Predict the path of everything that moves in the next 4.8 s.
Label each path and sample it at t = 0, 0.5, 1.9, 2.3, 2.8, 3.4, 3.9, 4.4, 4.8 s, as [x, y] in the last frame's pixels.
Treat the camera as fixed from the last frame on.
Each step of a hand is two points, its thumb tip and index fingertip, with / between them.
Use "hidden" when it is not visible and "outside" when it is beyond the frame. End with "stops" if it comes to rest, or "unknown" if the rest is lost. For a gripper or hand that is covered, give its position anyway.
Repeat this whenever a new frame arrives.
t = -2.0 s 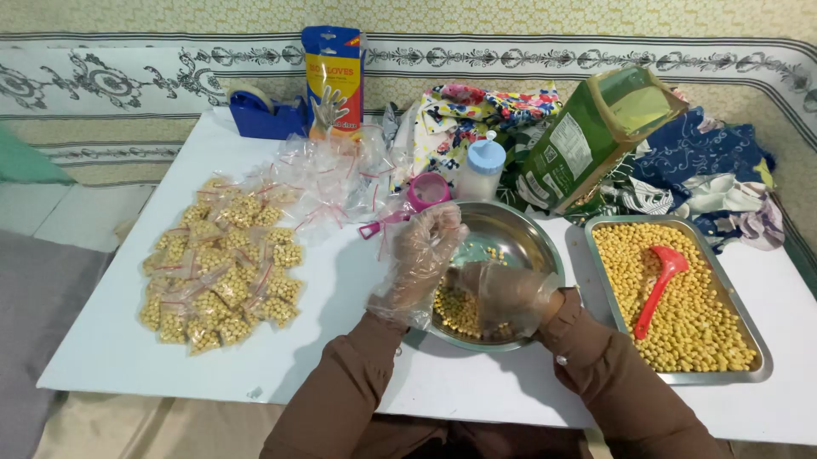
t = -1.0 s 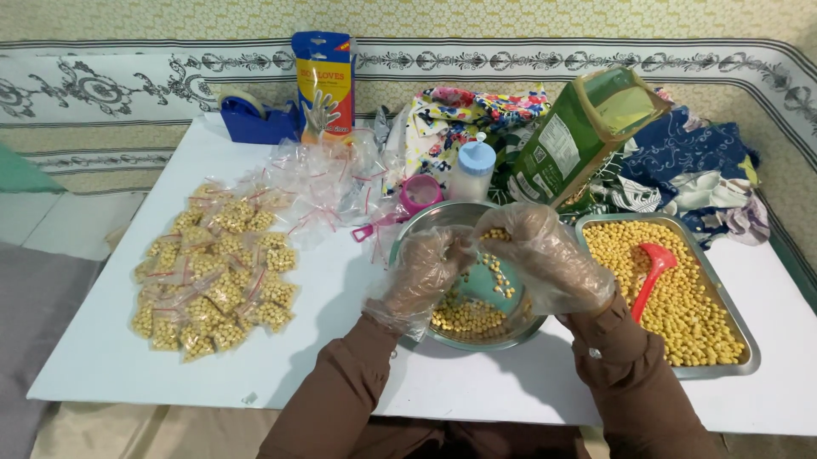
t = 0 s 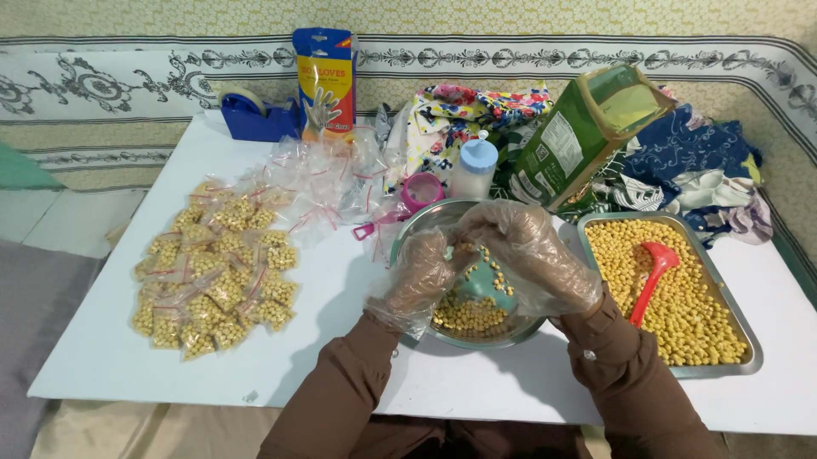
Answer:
small clear zip bag of soybeans: [454, 249] [458, 241] [443, 224] [451, 233] [455, 241] [457, 241] [460, 235] [466, 244] [468, 248]
left hand: [479, 248]/[467, 237] [487, 246]/[482, 232] [464, 221]/[450, 204] [472, 231]/[461, 217] [481, 239]/[473, 230] [485, 242]/[474, 228] [481, 234]/[468, 211] [475, 235]/[471, 226] [472, 243]/[468, 236]
right hand: [476, 233]/[459, 228] [477, 241]/[470, 239] [431, 286]/[429, 278] [482, 249]/[466, 241] [469, 233]/[461, 224] [474, 225]/[462, 219] [480, 229]/[471, 225] [476, 242]/[468, 225] [480, 242]/[473, 232]

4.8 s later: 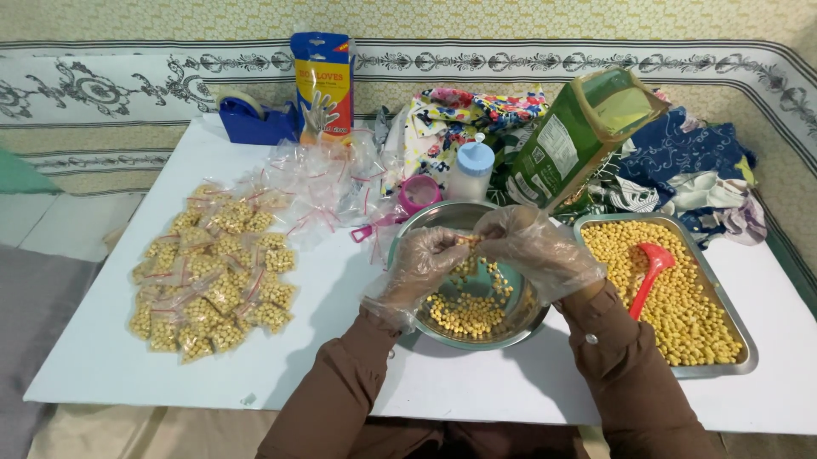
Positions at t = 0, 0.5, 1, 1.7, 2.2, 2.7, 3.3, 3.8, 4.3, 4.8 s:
left hand: [470, 247]/[466, 241] [471, 245]/[466, 239] [470, 246]/[465, 241] [466, 242]/[461, 243] [467, 248]/[461, 242] [454, 245]/[444, 255] [466, 243]/[461, 239] stops
right hand: [477, 247]/[471, 237] [477, 244]/[469, 240] [465, 249]/[456, 239] [470, 254]/[454, 233] [465, 252]/[453, 233] [482, 248]/[464, 245] [460, 251]/[454, 228] [474, 249]/[463, 224] [469, 243]/[461, 223] [459, 248]/[454, 229]

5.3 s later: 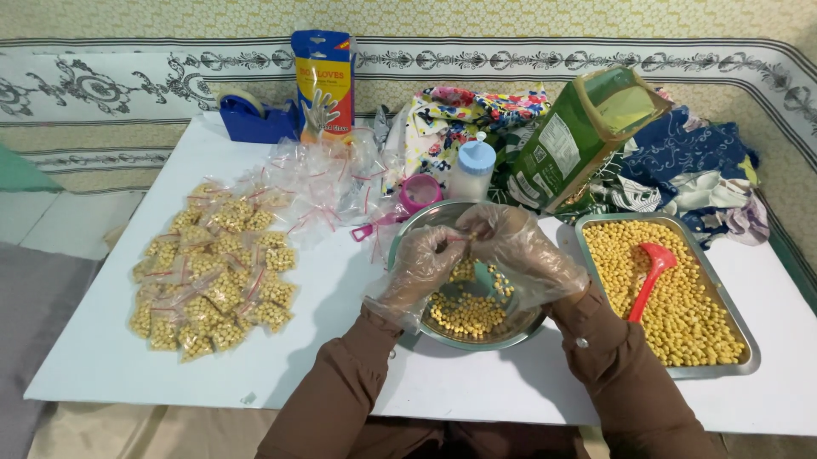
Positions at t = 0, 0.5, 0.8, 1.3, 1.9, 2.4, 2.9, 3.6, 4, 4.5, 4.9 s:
small clear zip bag of soybeans: [463, 258] [465, 257] [461, 243] [449, 249] [345, 280] [229, 272] [211, 273] hidden hidden hidden hidden
small clear zip bag with red strip: hidden hidden hidden hidden hidden hidden hidden [358, 197] [354, 197] [424, 238] [449, 249]
left hand: [466, 240]/[464, 236] [464, 238]/[465, 238] [464, 233]/[461, 226] [452, 236]/[444, 232] [340, 265]/[336, 267] [215, 257]/[218, 250] [187, 275]/[188, 278] [356, 222]/[353, 224] [368, 207]/[348, 185] [438, 235]/[435, 215] [443, 246]/[446, 235]
right hand: [465, 249]/[452, 227] [477, 225]/[465, 216] [471, 237]/[459, 220] [452, 238]/[450, 232] [352, 269]/[353, 265] [237, 255]/[251, 257] [218, 254]/[218, 260] [360, 208]/[361, 209] [364, 198]/[360, 186] [427, 242]/[431, 211] [457, 244]/[457, 235]

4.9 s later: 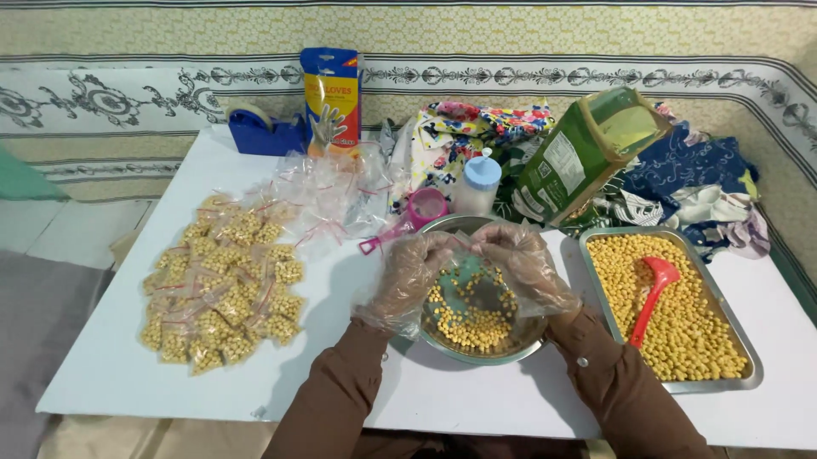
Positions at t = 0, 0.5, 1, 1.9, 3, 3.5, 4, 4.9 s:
small clear zip bag with red strip: [463, 252] [463, 248] [459, 256] [463, 263] [460, 258] [448, 253] stops
left hand: [458, 250]/[460, 239] [464, 262]/[454, 227] [468, 270]/[444, 246] [470, 257]/[454, 250] [470, 259]/[462, 246] [470, 263]/[457, 251] [463, 258]/[453, 238] [465, 256]/[453, 229]
right hand: [471, 248]/[471, 239] [472, 245]/[475, 234] [460, 254]/[461, 247] [465, 253]/[458, 251] [462, 253]/[458, 249] [494, 282]/[496, 266] [467, 334]/[448, 298] [460, 317]/[450, 301]

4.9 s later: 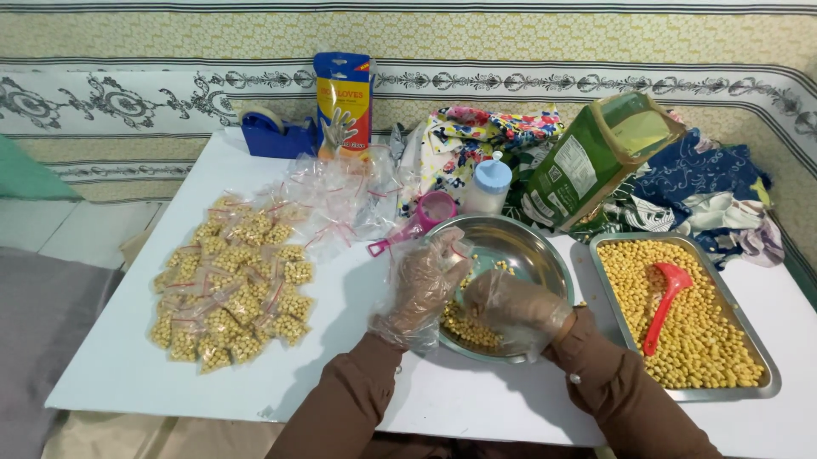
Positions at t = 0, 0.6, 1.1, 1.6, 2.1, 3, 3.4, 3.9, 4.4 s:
small clear zip bag with red strip: [456, 254] [454, 262] [453, 264] [455, 258] [451, 257] [451, 261] [459, 269] stops
left hand: [473, 260]/[462, 233] [482, 258]/[460, 237] [475, 268]/[456, 244] [470, 257]/[466, 244] [465, 261]/[458, 233] [461, 264]/[456, 242] [481, 270]/[478, 256] [480, 276]/[474, 264] [476, 278]/[471, 248]
right hand: [468, 322]/[457, 306] [469, 254]/[458, 245] [466, 255]/[452, 243] [488, 252]/[476, 240] [540, 278]/[538, 279] [475, 311]/[480, 303] [474, 272]/[467, 262] [471, 259]/[457, 244] [463, 262]/[460, 255]

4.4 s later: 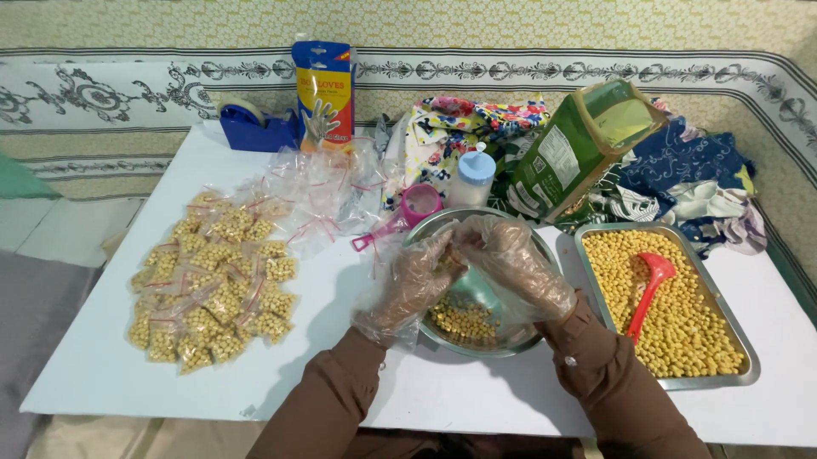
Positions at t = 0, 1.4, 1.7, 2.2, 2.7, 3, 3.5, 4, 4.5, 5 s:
small clear zip bag with red strip: [448, 259] [431, 252] [452, 241] [440, 262] [447, 260] [452, 255] [453, 258] [451, 260] [449, 248] [433, 240]
left hand: [464, 265]/[458, 235] [451, 255]/[439, 245] [469, 245]/[466, 215] [469, 249]/[467, 227] [463, 251]/[466, 239] [488, 275]/[473, 256] [475, 270]/[467, 247] [491, 267]/[478, 243] [466, 243]/[462, 229] [456, 233]/[443, 207]
right hand: [450, 250]/[448, 242] [450, 300]/[445, 292] [440, 324]/[433, 319] [465, 281]/[459, 280] [472, 247]/[464, 240] [478, 252]/[467, 241] [465, 261]/[458, 247] [472, 247]/[453, 241] [473, 241]/[467, 227] [443, 337]/[444, 308]

